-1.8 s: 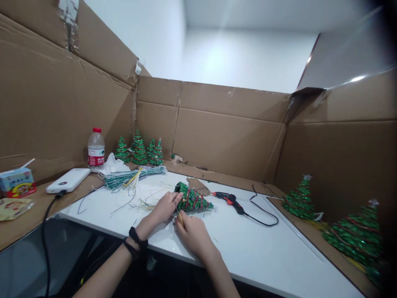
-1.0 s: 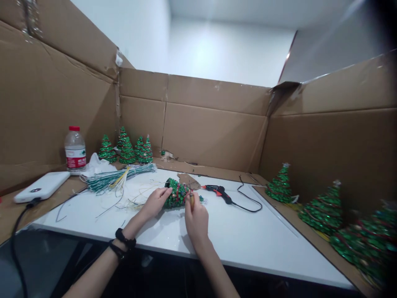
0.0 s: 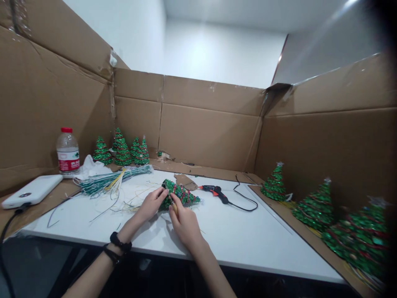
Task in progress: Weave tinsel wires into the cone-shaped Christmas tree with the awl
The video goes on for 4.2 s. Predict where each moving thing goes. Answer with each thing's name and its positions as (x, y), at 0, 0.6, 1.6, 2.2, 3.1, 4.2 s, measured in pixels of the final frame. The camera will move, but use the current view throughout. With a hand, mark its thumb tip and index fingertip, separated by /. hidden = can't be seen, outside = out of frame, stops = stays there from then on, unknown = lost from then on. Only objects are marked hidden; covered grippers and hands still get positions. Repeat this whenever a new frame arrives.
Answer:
wooden-handled awl: (174, 207) (174, 207) (176, 206) (186, 200) (193, 198) (245, 198)
left hand: (168, 190)/(166, 198) (169, 191)/(167, 198) (169, 191)/(165, 198) (166, 193)/(166, 199) (157, 198)/(162, 198) (167, 187)/(171, 189)
right hand: (172, 207)/(170, 195) (172, 208)/(170, 195) (174, 207)/(170, 196) (184, 201)/(180, 193) (190, 196)/(190, 193) (244, 184)/(231, 187)

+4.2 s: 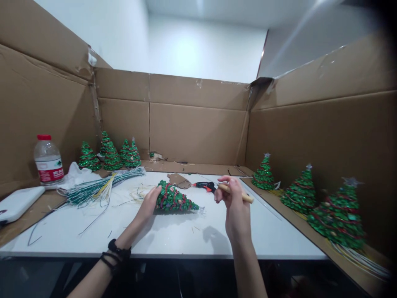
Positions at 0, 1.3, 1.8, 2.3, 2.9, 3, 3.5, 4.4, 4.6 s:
decorated green Christmas tree with trailing wires: (174, 201) (239, 206) (253, 206) (250, 203) (229, 211) (217, 210) (185, 198) (177, 197) (169, 194)
wooden-handled awl: (232, 192) hidden hidden hidden hidden hidden (240, 216) (212, 237) (210, 225)
right hand: (231, 178)/(219, 182) (282, 195)/(257, 182) (301, 195)/(273, 179) (295, 194)/(272, 181) (265, 184)/(241, 177) (248, 180)/(227, 177) (215, 197)/(213, 184) (193, 215)/(190, 222) (249, 262)/(244, 272)

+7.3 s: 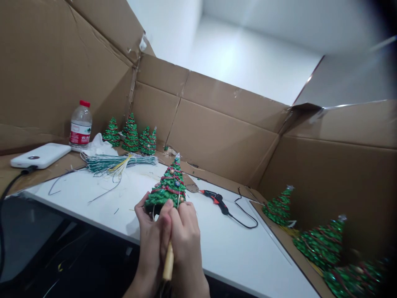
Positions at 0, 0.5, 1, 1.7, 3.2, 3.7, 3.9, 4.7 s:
decorated green Christmas tree with trailing wires: (169, 187) (165, 184) (162, 184) (162, 185) (160, 185) (162, 183) (171, 187) (179, 189)
wooden-handled awl: (171, 248) (188, 263) (178, 259) (169, 260) (172, 257) (202, 275) (260, 228) (271, 231)
left hand: (168, 198)/(151, 194) (164, 194)/(145, 190) (162, 195)/(146, 189) (159, 194)/(147, 189) (162, 196)/(141, 190) (154, 194)/(145, 188) (153, 192)/(160, 188) (157, 189)/(170, 185)
right hand: (172, 216)/(163, 229) (179, 226)/(162, 236) (172, 225)/(165, 241) (160, 231)/(158, 240) (165, 233)/(163, 241) (203, 245)/(184, 253) (266, 258)/(238, 255) (261, 206)/(264, 215)

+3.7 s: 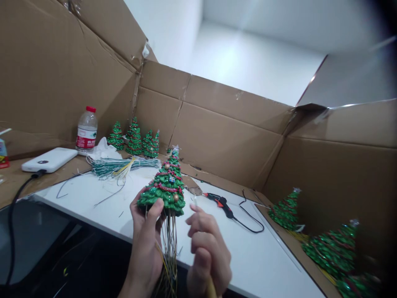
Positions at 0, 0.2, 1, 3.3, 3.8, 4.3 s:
decorated green Christmas tree with trailing wires: (166, 186) (174, 190) (183, 192) hidden (189, 199) (193, 202)
wooden-handled awl: (208, 280) (266, 232) (278, 236) hidden hidden hidden
left hand: (158, 196)/(149, 191) (157, 195)/(164, 191) (161, 192)/(174, 188) unknown
right hand: (208, 248)/(189, 257) (273, 263)/(244, 259) (267, 209)/(270, 219) (217, 195)/(210, 195) (219, 201)/(211, 198) (213, 195)/(212, 197)

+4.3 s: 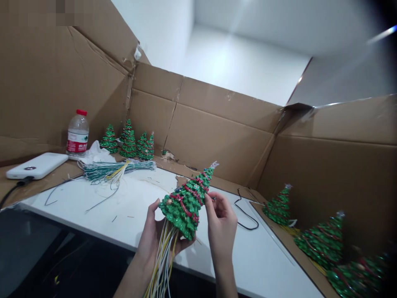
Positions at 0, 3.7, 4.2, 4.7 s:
decorated green Christmas tree with trailing wires: (187, 203) hidden hidden (168, 194)
right hand: (206, 195)/(206, 197) (202, 195)/(197, 199) (238, 207)/(231, 224) (211, 202)/(209, 204)

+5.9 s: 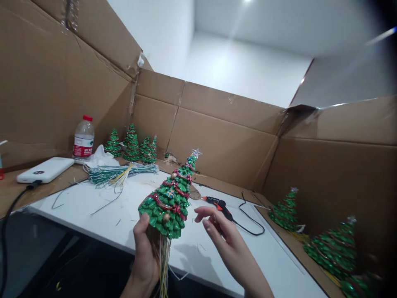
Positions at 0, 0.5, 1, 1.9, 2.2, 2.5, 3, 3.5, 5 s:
decorated green Christmas tree with trailing wires: (171, 200) (176, 203) (175, 201) (180, 205) (180, 203) (178, 201) (179, 200) (176, 200) (173, 207)
wooden-handled awl: hidden hidden hidden (233, 232) (231, 233) (228, 234) (231, 239) (215, 250) (211, 245)
left hand: (151, 206)/(156, 199) (157, 207)/(164, 198) (156, 205)/(164, 197) (166, 206)/(174, 203) (166, 206)/(172, 206) (164, 203)/(170, 203) (164, 203)/(171, 204) (162, 203)/(170, 204) (165, 204)/(162, 204)
right hand: (206, 218)/(196, 213) (211, 204)/(205, 192) (208, 214)/(208, 190) (222, 201)/(209, 205) (217, 203)/(209, 227) (215, 204)/(206, 227) (217, 206)/(207, 230) (205, 212)/(195, 234) (211, 222)/(198, 222)

